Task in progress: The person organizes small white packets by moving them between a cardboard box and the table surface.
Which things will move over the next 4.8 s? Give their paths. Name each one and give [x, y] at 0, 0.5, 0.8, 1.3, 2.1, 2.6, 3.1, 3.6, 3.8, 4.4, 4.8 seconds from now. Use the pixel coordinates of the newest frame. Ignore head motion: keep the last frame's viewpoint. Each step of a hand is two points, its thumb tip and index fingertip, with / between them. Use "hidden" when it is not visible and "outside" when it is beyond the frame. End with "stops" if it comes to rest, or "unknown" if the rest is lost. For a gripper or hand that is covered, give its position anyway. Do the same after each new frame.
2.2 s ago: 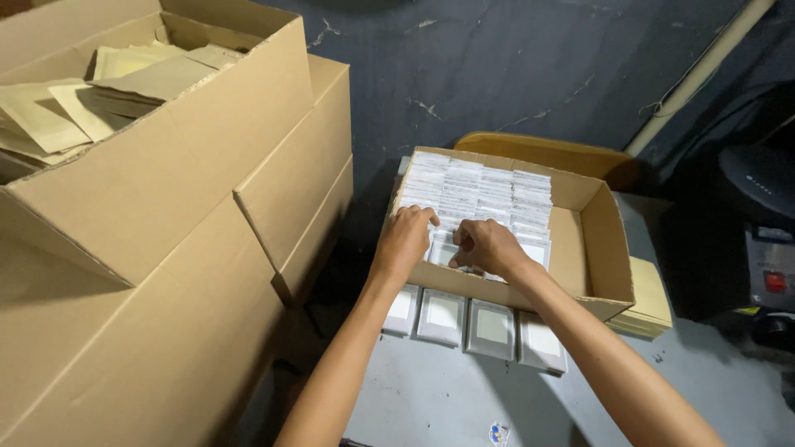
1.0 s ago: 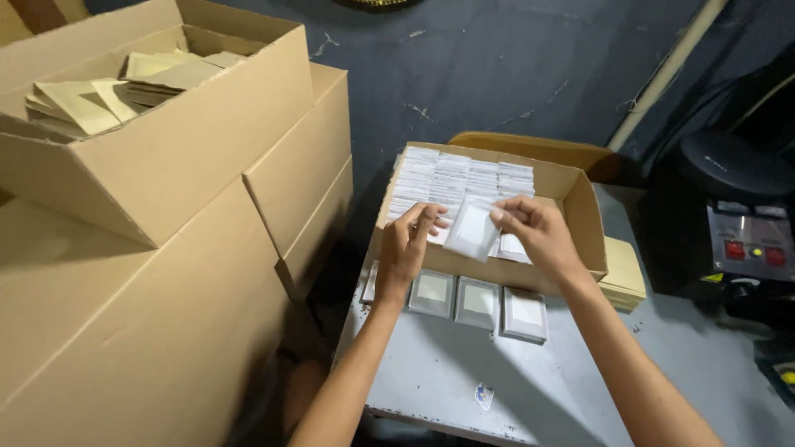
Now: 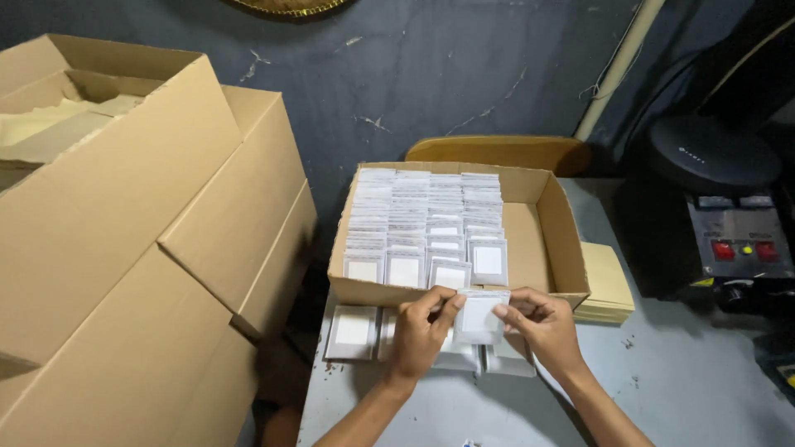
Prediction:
small white packet: [481, 317] [478, 296] [483, 295] [480, 287] [496, 340] [484, 306] [468, 301] [494, 306] [486, 296] [492, 309] [486, 314]
left hand: [462, 300]/[461, 310] [472, 303]/[461, 311] [481, 312]/[469, 297] [470, 303]/[465, 302] [472, 314]/[469, 340] [463, 310]/[477, 305] [449, 292]/[452, 301] [483, 307]/[476, 313] [473, 301]/[467, 314] stops
right hand: [496, 309]/[496, 307] [486, 317]/[485, 316] [494, 313]/[482, 302] [493, 310]/[494, 312] [498, 325]/[488, 281] [504, 304]/[519, 281] [484, 319]/[491, 277] [520, 295]/[531, 273] [511, 293]/[526, 263] [515, 295]/[528, 266] [512, 298]/[526, 276]

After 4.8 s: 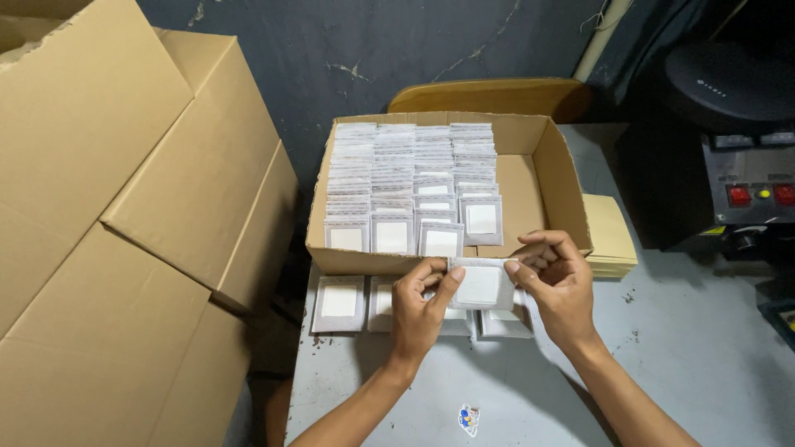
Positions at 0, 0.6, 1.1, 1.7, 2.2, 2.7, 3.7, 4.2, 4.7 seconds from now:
small white packet: [481, 283] [481, 268] [478, 259] [479, 264] [494, 254] [498, 249] [480, 291] [487, 311] [522, 310]
left hand: [460, 269]/[462, 281] [473, 278]/[464, 265] [468, 271]/[462, 270] [457, 266]/[460, 274] [468, 268]/[463, 279] [446, 263]/[443, 280] [442, 290]/[441, 287] [419, 303]/[424, 295] [466, 316]/[466, 305]
right hand: [509, 265]/[524, 239] [502, 267]/[513, 232] [493, 274]/[506, 231] [491, 276]/[503, 228] [500, 267]/[509, 249] [511, 257]/[514, 243] [503, 270]/[500, 265] [497, 288]/[493, 269] [542, 287]/[527, 285]

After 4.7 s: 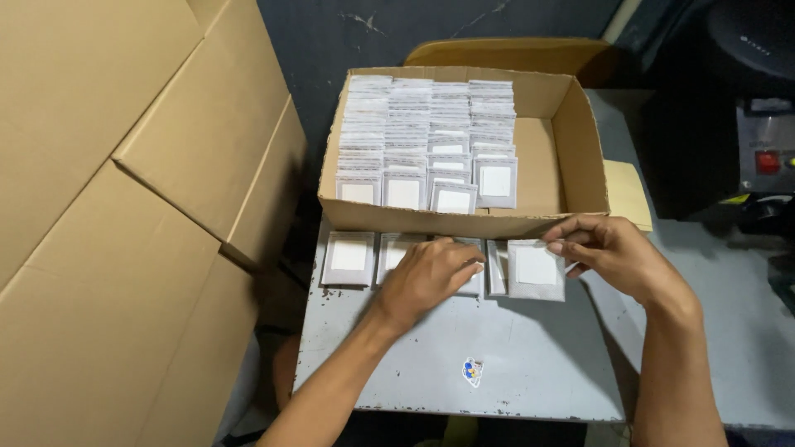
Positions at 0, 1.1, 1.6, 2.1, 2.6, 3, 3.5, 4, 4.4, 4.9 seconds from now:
small white packet: [535, 269] [517, 266] [515, 266] [517, 268] stops
left hand: [480, 271]/[480, 261] [489, 281]/[497, 269] [489, 282]/[498, 270] [486, 282]/[496, 269] [486, 276]/[493, 264] [461, 277]/[465, 261] [470, 268]/[467, 253] [401, 185]/[391, 201] [381, 186]/[376, 161] [383, 188]/[381, 170]
right hand: [557, 247]/[543, 245] [544, 268]/[531, 245] [544, 269]/[533, 244] [539, 275]/[543, 262] [537, 268]/[539, 263] [515, 305]/[503, 266] [504, 298]/[501, 262] [541, 228]/[548, 248] [532, 207]/[539, 197] [475, 200]/[474, 184]

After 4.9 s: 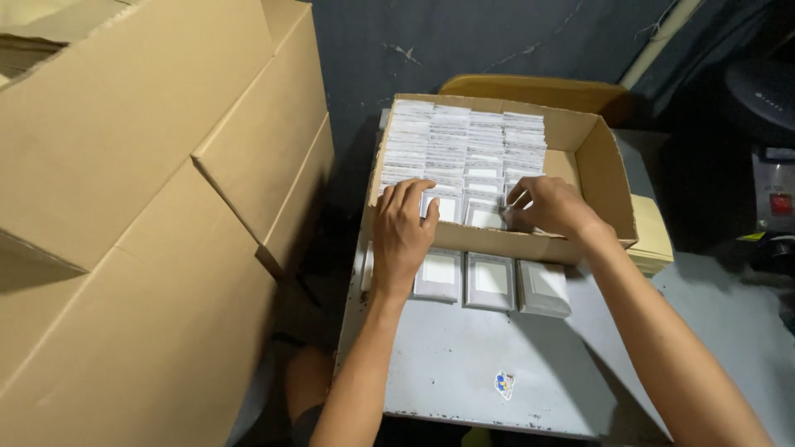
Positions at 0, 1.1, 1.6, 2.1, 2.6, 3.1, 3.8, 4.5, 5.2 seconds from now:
small white packet: [486, 216] [505, 196] [513, 252] [534, 263] [562, 244] [546, 252] [548, 252] [543, 251] [517, 242]
left hand: [435, 202]/[435, 185] [473, 205]/[464, 187] [516, 239]/[508, 232] [528, 247]/[520, 257] [542, 268]/[532, 264] [549, 278]/[533, 286] [552, 258]/[534, 267] [523, 252]/[529, 268] [517, 234]/[509, 245]
right hand: [512, 219]/[510, 205] [540, 176]/[539, 168] [521, 244]/[519, 237] [536, 249]/[536, 251] [583, 216]/[576, 225] [566, 226]/[562, 232] [561, 228]/[559, 232] [550, 256]/[556, 241] [536, 252]/[537, 238]

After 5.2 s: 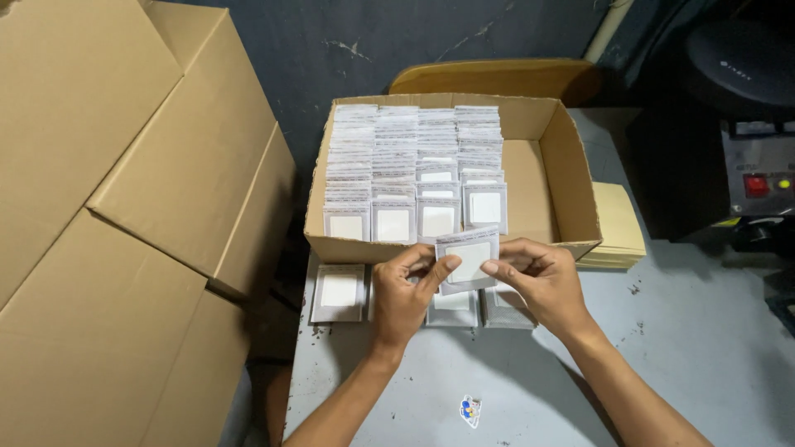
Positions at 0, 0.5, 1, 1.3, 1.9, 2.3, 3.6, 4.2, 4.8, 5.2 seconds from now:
small white packet: [467, 260] [473, 269] [503, 242] [488, 252] [468, 290] [469, 290] [451, 300] [448, 298] stops
left hand: [457, 259]/[450, 270] [462, 262]/[458, 269] [464, 268]/[463, 256] [449, 262]/[441, 234] [450, 271]/[451, 268] [430, 258]/[434, 249] [422, 291]/[427, 287] [420, 282]/[425, 275] [412, 288]/[421, 267] [423, 275]/[422, 262]
right hand: [486, 272]/[487, 256] [490, 267]/[490, 253] [522, 243]/[526, 233] [507, 252]/[506, 241] [484, 277]/[483, 270] [481, 299]/[475, 273] [471, 301]/[468, 280] [482, 292]/[472, 279] [449, 323]/[440, 301] [450, 327]/[439, 302]

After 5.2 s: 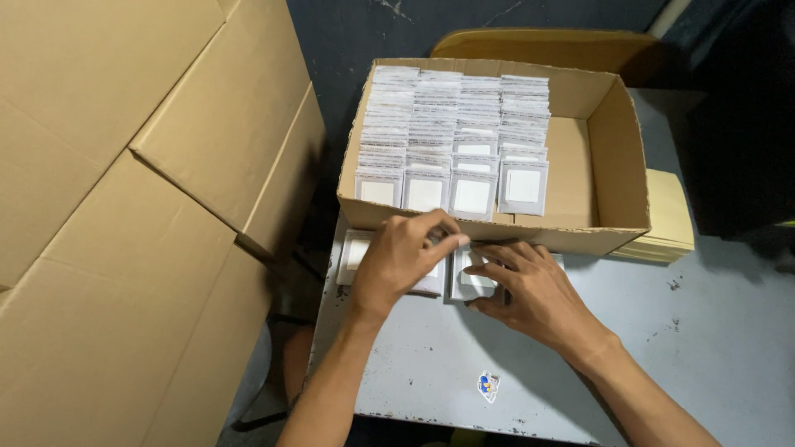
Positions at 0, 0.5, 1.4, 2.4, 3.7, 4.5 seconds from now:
left hand: [459, 247]/[459, 234] [421, 204]/[411, 206] [403, 199]/[400, 202] [347, 181]/[342, 160] [365, 184]/[380, 160] [334, 179]/[337, 157]
right hand: [479, 303]/[471, 277] [457, 305]/[457, 281] [410, 303]/[401, 275] [551, 225]/[560, 216] [433, 209]/[433, 169] [392, 199]/[393, 172]

